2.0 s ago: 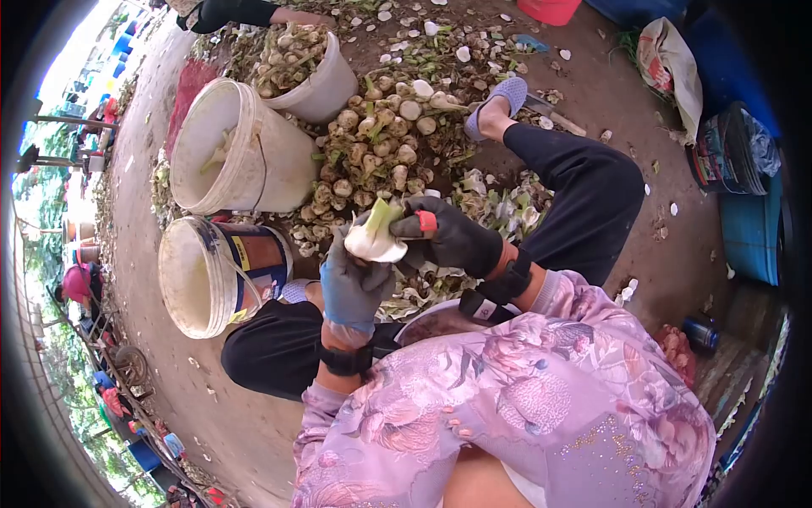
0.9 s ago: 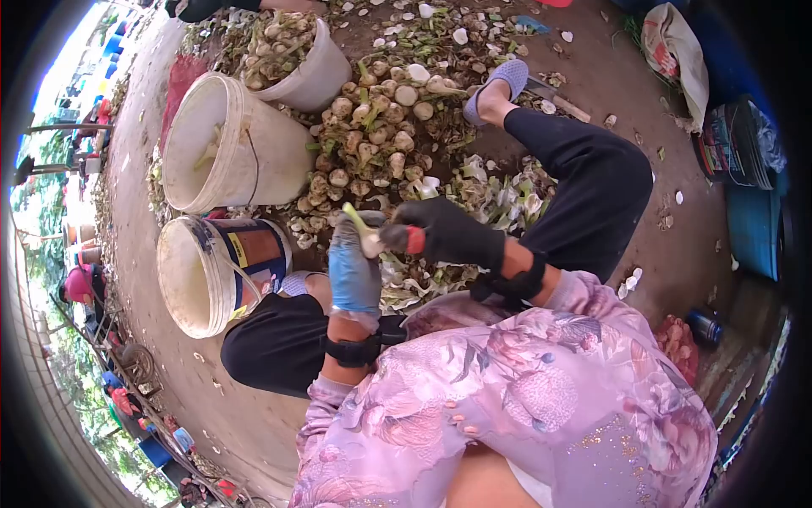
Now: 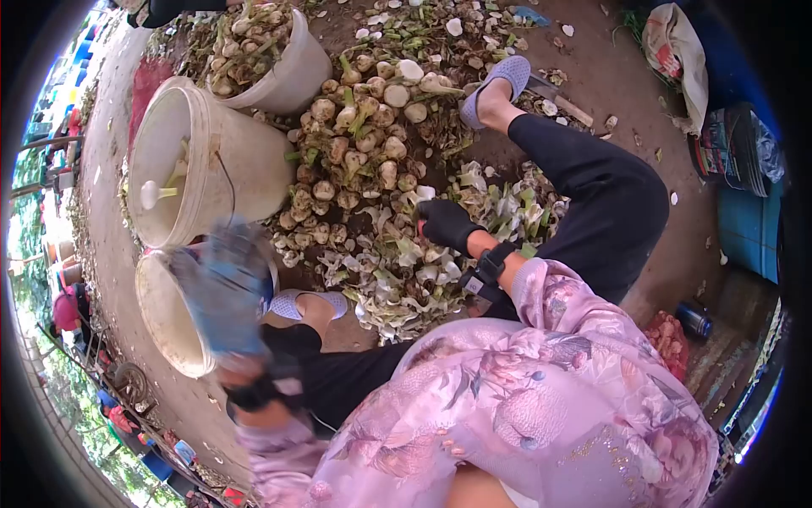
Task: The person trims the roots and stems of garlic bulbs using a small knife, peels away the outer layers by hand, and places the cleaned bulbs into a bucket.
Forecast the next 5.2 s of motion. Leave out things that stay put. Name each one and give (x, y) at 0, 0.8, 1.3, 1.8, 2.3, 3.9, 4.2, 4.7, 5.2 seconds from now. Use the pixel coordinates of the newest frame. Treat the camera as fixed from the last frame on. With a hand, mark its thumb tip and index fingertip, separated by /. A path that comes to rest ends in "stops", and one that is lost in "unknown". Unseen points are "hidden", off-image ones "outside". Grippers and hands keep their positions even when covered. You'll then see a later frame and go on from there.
small knife with red grip: (421, 229) (413, 214) (408, 287) (437, 302) (446, 294) (382, 277) hidden hidden hidden
garlic bulb with stem: hidden (388, 225) (372, 292) (382, 319) (374, 328) (150, 320) (168, 295) hidden hidden
left hand: (186, 254)/(226, 224) (363, 261)/(358, 250) (397, 300)/(341, 265) (381, 323)/(364, 283) (376, 306)/(387, 281) (154, 353)/(155, 321) (236, 269)/(263, 246) (253, 273)/(268, 255) (311, 254)/(317, 245)
right hand: (418, 230)/(418, 220) (406, 216)/(405, 214) (384, 283)/(379, 263) (417, 308)/(395, 288) (428, 320)/(411, 309) (381, 282)/(376, 276) (413, 222)/(393, 199) (450, 231)/(457, 220) (414, 205)/(421, 196)

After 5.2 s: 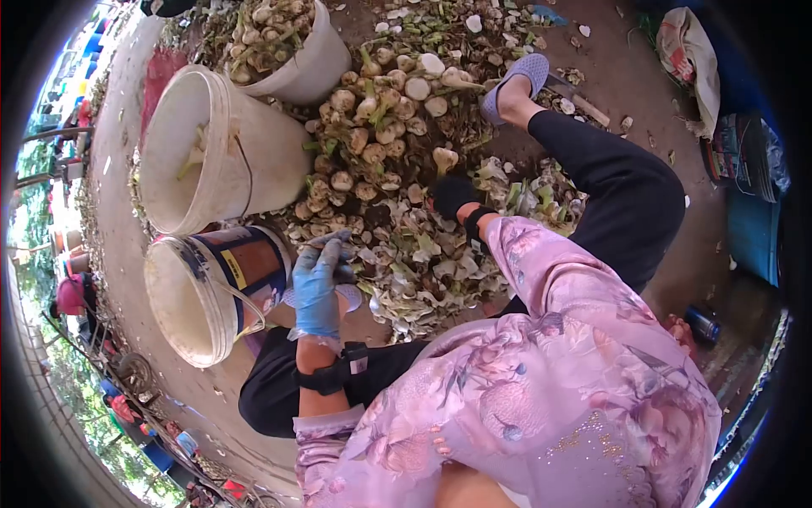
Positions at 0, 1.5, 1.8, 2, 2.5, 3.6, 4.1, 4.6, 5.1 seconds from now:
small knife with red grip: hidden (473, 243) (462, 226) (469, 246) (455, 283) (427, 220) (423, 233) (417, 250) (430, 280)
garlic bulb with stem: hidden (430, 252) (411, 279) (416, 287) (421, 296) (154, 171) hidden hidden hidden
garlic bulb with stem: (444, 160) (444, 160) (444, 160) (444, 160) (444, 160) (444, 160) (427, 166) (399, 265) (397, 282)
left hand: (334, 241)/(340, 232) (362, 281)/(343, 267) (397, 275)/(394, 258) (398, 286)/(401, 262) (411, 291)/(412, 272) (169, 205)/(186, 164) (390, 236)/(380, 225) (422, 284)/(387, 258) (423, 305)/(384, 278)
right hand: (434, 198)/(440, 190) (456, 248)/(445, 250) (455, 222)/(453, 209) (453, 236)/(452, 219) (447, 293)/(448, 292) (426, 217)/(424, 197) (404, 170)/(397, 167) (403, 250)/(407, 250) (417, 279)/(409, 274)

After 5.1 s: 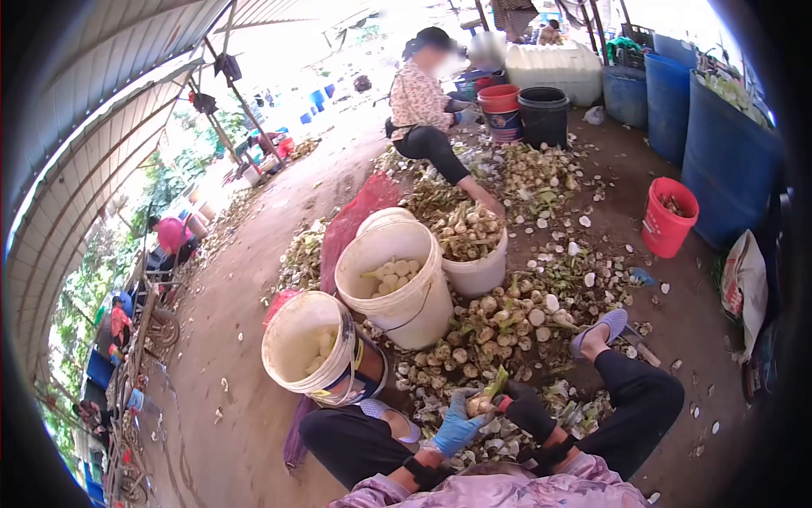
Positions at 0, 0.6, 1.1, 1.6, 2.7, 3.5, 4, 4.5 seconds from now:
small knife with red grip: (502, 403) (504, 402) (497, 409) (491, 416) (492, 407) (491, 358) (494, 390) (502, 404)
garlic bulb with stem: (480, 404) (480, 404) (478, 412) (471, 404) (337, 319) hidden hidden hidden
garlic bulb with stem: hidden hidden hidden hidden hidden (461, 370) (467, 389) (472, 400)
left hand: (493, 413)/(478, 393) (479, 399)/(477, 392) (474, 400)/(475, 392) (474, 401)/(479, 392) (331, 323)/(346, 318) (459, 380)/(454, 359) (475, 398)/(466, 377) (484, 408)/(474, 388)
right hand: (497, 397)/(493, 396) (489, 423)/(485, 411) (509, 408)/(507, 401) (481, 414)/(490, 409) (485, 407)/(483, 400) (476, 357)/(469, 361) (482, 380)/(478, 388) (489, 398)/(491, 392)

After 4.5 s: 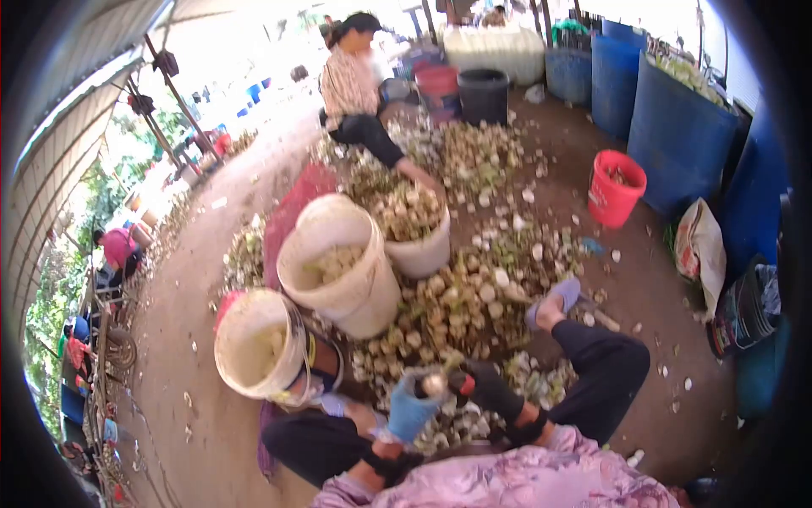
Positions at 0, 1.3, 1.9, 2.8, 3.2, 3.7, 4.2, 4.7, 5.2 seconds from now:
small knife with red grip: (466, 385) (478, 389) (474, 395) (467, 398) (485, 347) (490, 353) (498, 362) (471, 376) (460, 380)
garlic bulb with stem: (434, 385) (444, 390) (441, 390) (405, 347) hidden hidden hidden hidden hidden
garlic bulb with stem: (514, 291) (514, 291) (514, 291) (514, 291) (514, 291) (481, 327) (442, 366) (452, 385) (442, 390)
left hand: (447, 391)/(433, 372) (433, 372)/(449, 369) (427, 363)/(437, 374) (383, 325)/(396, 326) (420, 328)/(434, 334) (442, 345)/(446, 349) (452, 347)/(447, 347) (467, 386)/(452, 368) (445, 384)/(433, 372)
right hand: (451, 380)/(452, 374) (464, 387)/(460, 379) (466, 399)/(467, 398) (461, 399)/(461, 398) (479, 342)/(481, 345) (488, 315)/(495, 306) (485, 351)/(481, 339) (458, 371)/(456, 371) (450, 376)/(446, 372)

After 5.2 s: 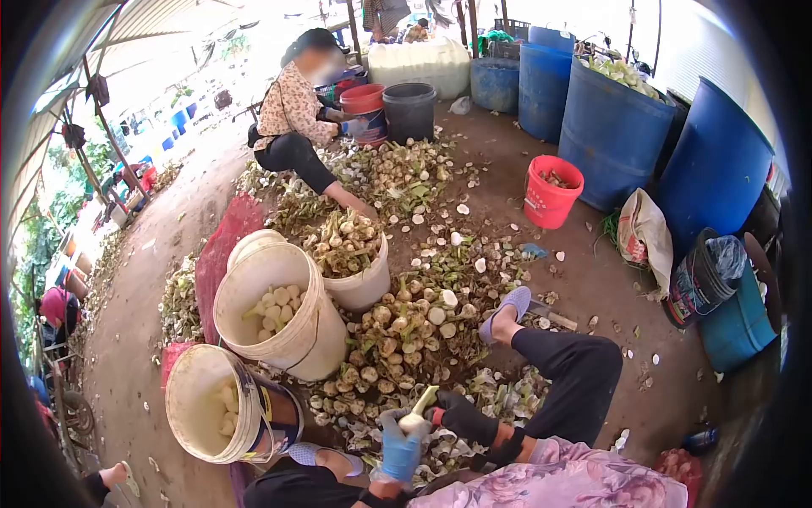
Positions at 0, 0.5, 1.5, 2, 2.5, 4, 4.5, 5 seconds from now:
small knife with red grip: (436, 415) (441, 422) (456, 414) (452, 421) (442, 421) (442, 436) (455, 421) (453, 414)
garlic bulb with stem: (412, 422) (406, 418) (399, 433) (388, 428) (395, 423) (389, 442) (395, 444) (386, 437)
left hand: (423, 424)/(406, 414) (418, 416)/(411, 411) (415, 417)/(418, 412) (395, 411)/(412, 401) (403, 415)/(413, 411) (414, 437)/(417, 425) (405, 444)/(408, 439) (392, 426)/(400, 424)
right hand: (425, 415)/(419, 410) (434, 430)/(425, 426) (460, 416)/(457, 409) (445, 417)/(450, 413) (442, 420)/(441, 417) (440, 434)/(443, 428) (451, 428)/(449, 421) (453, 428)/(451, 424)

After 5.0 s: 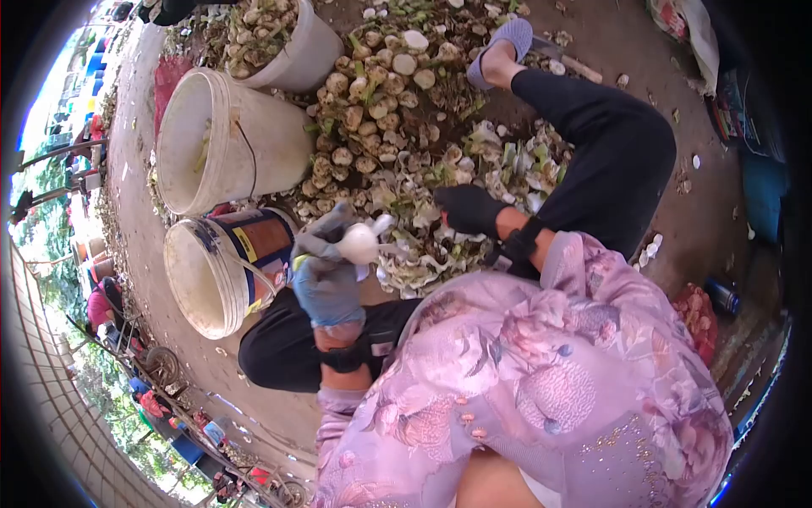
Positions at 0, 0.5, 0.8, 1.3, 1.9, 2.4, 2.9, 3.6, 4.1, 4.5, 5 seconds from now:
small knife with red grip: (434, 198) (434, 187) (434, 192) (432, 204) (429, 226) (440, 241) (435, 226) (473, 194) (498, 193) (399, 262) (417, 231)
garlic bulb with stem: hidden hidden hidden (357, 166) (402, 238) (395, 257) (383, 258) (441, 251) (336, 255) (353, 265) (366, 278)
left hand: (320, 255)/(330, 250) (281, 199)/(279, 186) (394, 212)/(394, 196) (365, 203)/(328, 182) (425, 255)/(390, 210) (398, 266)/(386, 239) (370, 242)/(395, 232) (336, 257)/(377, 220) (300, 257)/(319, 237) (338, 260)/(353, 248) (308, 261)/(347, 267)
right hand: (438, 218)/(436, 211) (427, 186)/(427, 173) (383, 93)/(368, 77) (364, 161)/(357, 159) (406, 229)/(408, 221) (416, 248)/(405, 241) (416, 253)/(404, 250) (452, 227)/(437, 215) (470, 220)/(429, 199) (378, 270)/(396, 245) (414, 227)/(411, 217)

